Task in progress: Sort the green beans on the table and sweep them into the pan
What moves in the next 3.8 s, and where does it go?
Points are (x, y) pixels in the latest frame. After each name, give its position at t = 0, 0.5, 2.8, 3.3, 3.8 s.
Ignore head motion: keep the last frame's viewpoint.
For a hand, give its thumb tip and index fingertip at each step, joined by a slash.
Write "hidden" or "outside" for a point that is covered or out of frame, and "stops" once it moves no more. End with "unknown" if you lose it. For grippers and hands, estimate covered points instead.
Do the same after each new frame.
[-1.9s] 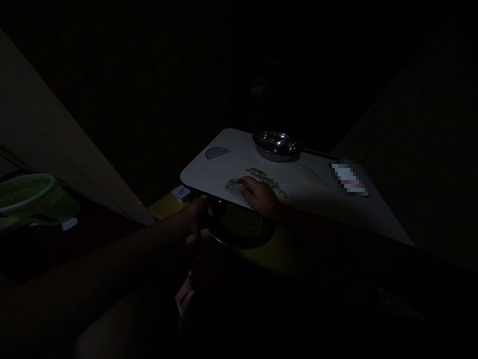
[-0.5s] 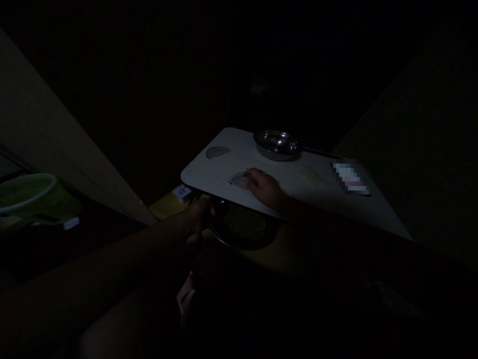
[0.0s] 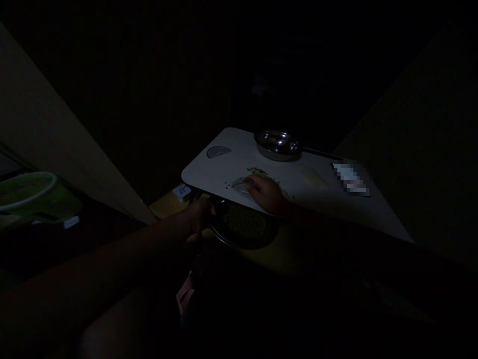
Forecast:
clear plastic protractor: (241, 186) (238, 183) (251, 177) (247, 181) (254, 187)
right hand: (248, 187)/(243, 181) (243, 183)/(240, 178) (255, 178)/(253, 172) (253, 181)/(249, 174) (260, 188)/(255, 183)

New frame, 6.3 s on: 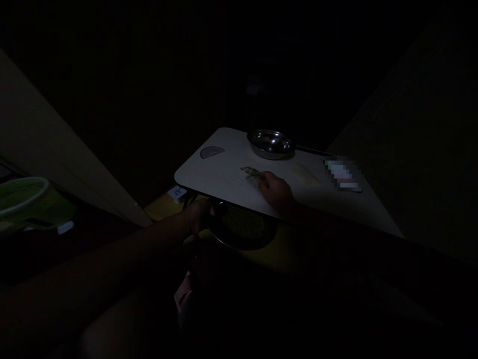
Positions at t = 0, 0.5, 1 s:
clear plastic protractor: (255, 181) (238, 175) (236, 185)
small pile of green beans: (252, 174) (269, 185) (259, 177)
right hand: (259, 182)/(258, 176) (237, 178)/(237, 166) (237, 182)/(236, 177)

